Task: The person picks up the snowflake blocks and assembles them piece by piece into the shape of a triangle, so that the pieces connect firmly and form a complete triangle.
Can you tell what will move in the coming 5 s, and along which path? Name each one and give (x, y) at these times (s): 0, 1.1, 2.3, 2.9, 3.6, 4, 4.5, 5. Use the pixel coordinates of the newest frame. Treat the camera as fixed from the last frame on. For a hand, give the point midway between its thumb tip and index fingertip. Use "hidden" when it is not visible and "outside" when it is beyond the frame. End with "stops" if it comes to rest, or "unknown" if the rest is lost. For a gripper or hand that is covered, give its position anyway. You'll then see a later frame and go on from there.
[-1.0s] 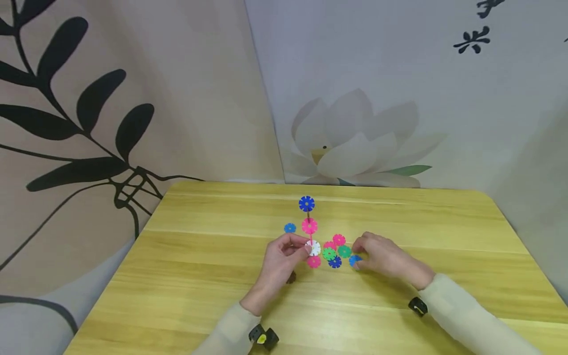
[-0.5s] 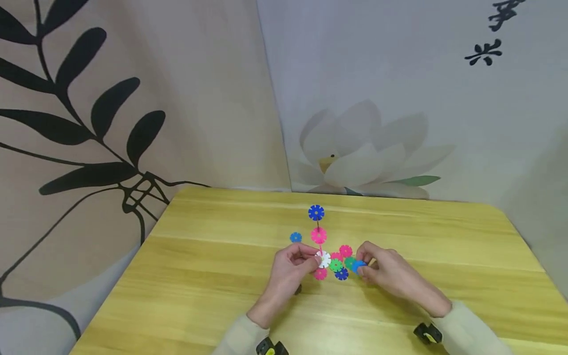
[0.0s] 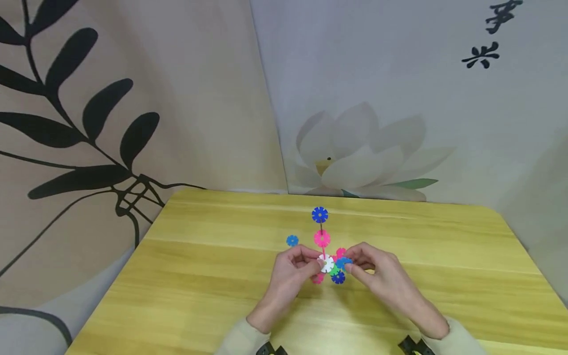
multicolored snowflake block assembly: (322, 239) (326, 239) (310, 234) (312, 232) (312, 233) (313, 234) (318, 237) (322, 238)
light blue snowflake block: (344, 262) (339, 261) (325, 254) (326, 253) (326, 253) (327, 254) (332, 259) (335, 260)
left hand: (318, 260) (320, 259) (306, 252) (307, 251) (307, 251) (308, 252) (313, 256) (316, 256)

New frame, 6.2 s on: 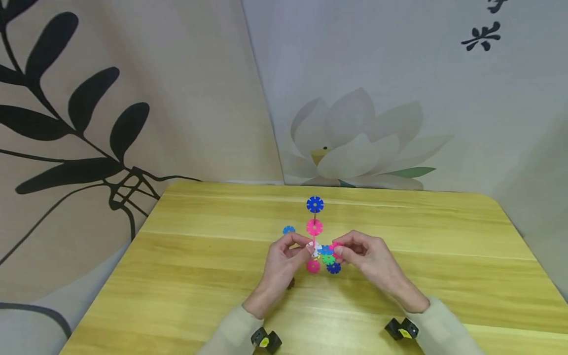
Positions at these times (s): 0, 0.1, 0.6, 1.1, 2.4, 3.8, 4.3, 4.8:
multicolored snowflake block assembly: (314, 228) (315, 228) (312, 228) (306, 229) stops
light blue snowflake block: (326, 250) (325, 251) (324, 250) (318, 249) stops
pink snowflake block: (336, 249) (336, 250) (335, 249) (329, 249) stops
teal green snowflake block: hidden hidden hidden hidden (343, 258) (343, 248) stops
right hand: (328, 249) (328, 248) (328, 247) (322, 248) (336, 259) (338, 251) stops

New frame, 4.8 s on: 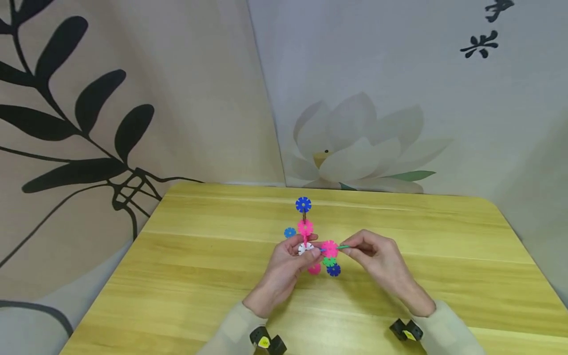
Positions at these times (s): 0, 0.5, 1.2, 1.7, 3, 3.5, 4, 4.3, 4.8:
multicolored snowflake block assembly: (305, 228) (305, 229) (290, 232) stops
light blue snowflake block: (318, 249) (319, 250) (302, 245) (298, 247) (300, 245) (300, 243) (297, 245) stops
pink snowflake block: (329, 249) (329, 250) (313, 243) (310, 245) (313, 244) (312, 242) (311, 245) stops
teal green snowflake block: (343, 248) (342, 249) (326, 243) (322, 245) (325, 244) (324, 242) (324, 246) stops
light green snowflake block: (329, 261) (329, 261) (329, 261) (329, 261) (342, 255) (350, 244) (346, 245) (340, 246) (338, 245)
left hand: (313, 244) (314, 244) (301, 240) (298, 242) (300, 239) (301, 237) (302, 238) stops
right hand: (337, 250) (337, 252) (330, 245) (321, 257) (333, 258) (341, 246) (338, 245) (335, 247) (331, 249)

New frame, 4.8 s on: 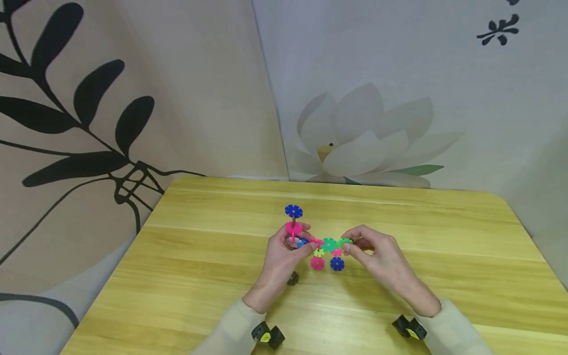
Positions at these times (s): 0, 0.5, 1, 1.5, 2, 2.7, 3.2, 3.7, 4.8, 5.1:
multicolored snowflake block assembly: (294, 230) (296, 230) (297, 228) (292, 225) (287, 223) (285, 219) (290, 219) stops
pink snowflake block: (317, 244) (319, 245) (321, 244) (315, 240) (310, 237) (307, 234) (313, 237) (313, 238) (317, 239) (319, 240)
teal green snowflake block: (329, 245) (332, 247) (334, 245) (326, 242) (323, 238) (320, 236) (325, 238) (325, 239) (329, 239) (331, 240)
light green snowflake block: (344, 242) (343, 244) (343, 242) (339, 241) (335, 236) (332, 235) (338, 238) (337, 238) (341, 238) (343, 238)
pink snowflake block: (337, 252) (337, 252) (337, 252) (337, 252) (337, 252) (339, 252) (353, 244) (359, 239) stops
left hand: (308, 237) (311, 238) (313, 238) (307, 234) (301, 230) (297, 227) (303, 229) (303, 230) stops
right hand: (337, 245) (337, 247) (337, 246) (338, 242) (336, 248) (335, 251) (347, 244) (351, 240) stops

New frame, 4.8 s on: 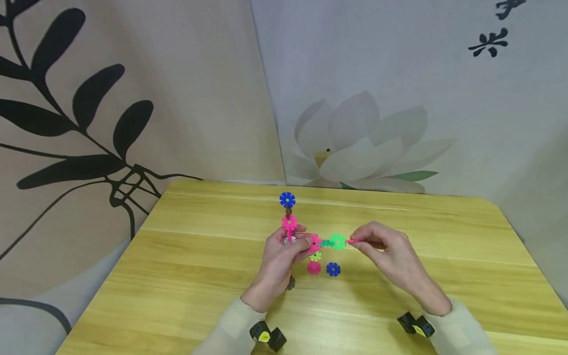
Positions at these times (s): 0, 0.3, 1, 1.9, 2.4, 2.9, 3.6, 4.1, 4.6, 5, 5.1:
multicolored snowflake block assembly: (289, 224) (291, 225) (291, 227) (298, 230) (298, 238) (293, 242) (266, 240) (260, 240) (259, 240) (266, 241) (271, 241)
light blue snowflake block: hidden hidden hidden (312, 250) (314, 255) (309, 259) (283, 256) (276, 256) (275, 256) (281, 256) (285, 258)
pink snowflake block: (314, 243) (316, 243) (317, 243) (324, 246) (326, 251) (321, 255) (293, 251) (287, 251) (286, 251) (292, 252) (295, 254)
teal green snowflake block: (327, 243) (328, 244) (329, 243) (335, 245) (337, 249) (332, 252) (304, 248) (298, 248) (297, 248) (302, 250) (307, 252)
light green snowflake block: (338, 242) (340, 242) (340, 242) (346, 243) (347, 247) (342, 249) (314, 245) (308, 244) (307, 244) (312, 247) (317, 248)
pink snowflake block: (354, 241) (352, 243) (353, 242) (364, 241) (366, 243) (348, 243) (325, 242) (319, 242) (318, 242) (324, 245) (329, 247)
dark blue snowflake block: (333, 269) (333, 269) (333, 269) (333, 269) (333, 269) (333, 269) (333, 269) (333, 269) (333, 269) (343, 270) (347, 266)
left hand: (303, 235) (304, 236) (305, 237) (294, 222) (287, 215) (283, 219) (256, 219) (250, 219) (249, 218) (257, 220) (263, 221)
right hand: (347, 244) (349, 247) (344, 240) (340, 237) (340, 242) (337, 242) (339, 244) (326, 264) (325, 271) (334, 270) (340, 268)

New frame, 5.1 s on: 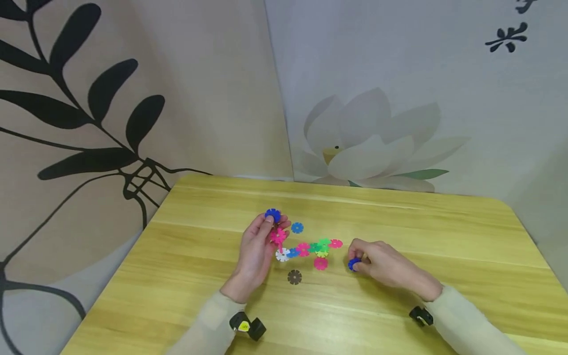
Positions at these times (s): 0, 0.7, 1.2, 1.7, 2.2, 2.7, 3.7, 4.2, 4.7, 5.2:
multicolored snowflake block assembly: (279, 237) (304, 240) (317, 241) (321, 241) (324, 244) (326, 242) (317, 248) (306, 249) (293, 245) (266, 238)
light blue snowflake block: (292, 253) (315, 259) (324, 254) (325, 248) (326, 247) (327, 247) (319, 253) (311, 254) (303, 256) (279, 248)
pink snowflake block: (303, 249) (326, 257) (336, 255) (337, 248) hidden hidden hidden hidden (313, 252) (289, 244)
teal green snowflake block: (314, 248) (337, 257) (345, 257) (346, 252) (346, 249) (344, 251) (338, 256) (332, 257) (322, 252) (299, 243)
light green snowflake block: (324, 245) (347, 256) (356, 257) (355, 251) hidden hidden hidden hidden hidden (308, 240)
pink snowflake block: (336, 244) (360, 257) (368, 259) hidden hidden hidden hidden (348, 258) (340, 248) (318, 238)
dark blue snowflake block: (354, 263) (364, 245) (351, 238) (340, 234) (338, 233) (336, 234) (327, 240) (322, 239) (309, 235) (277, 228)
left hand: (271, 216) (298, 221) (313, 224) (318, 226) (320, 230) (321, 229) (312, 235) (318, 237) (306, 233) (275, 227)
right hand: (347, 264) (357, 245) (345, 234) (335, 228) (334, 227) (330, 228) (324, 234) (320, 233) (324, 227) (321, 223)

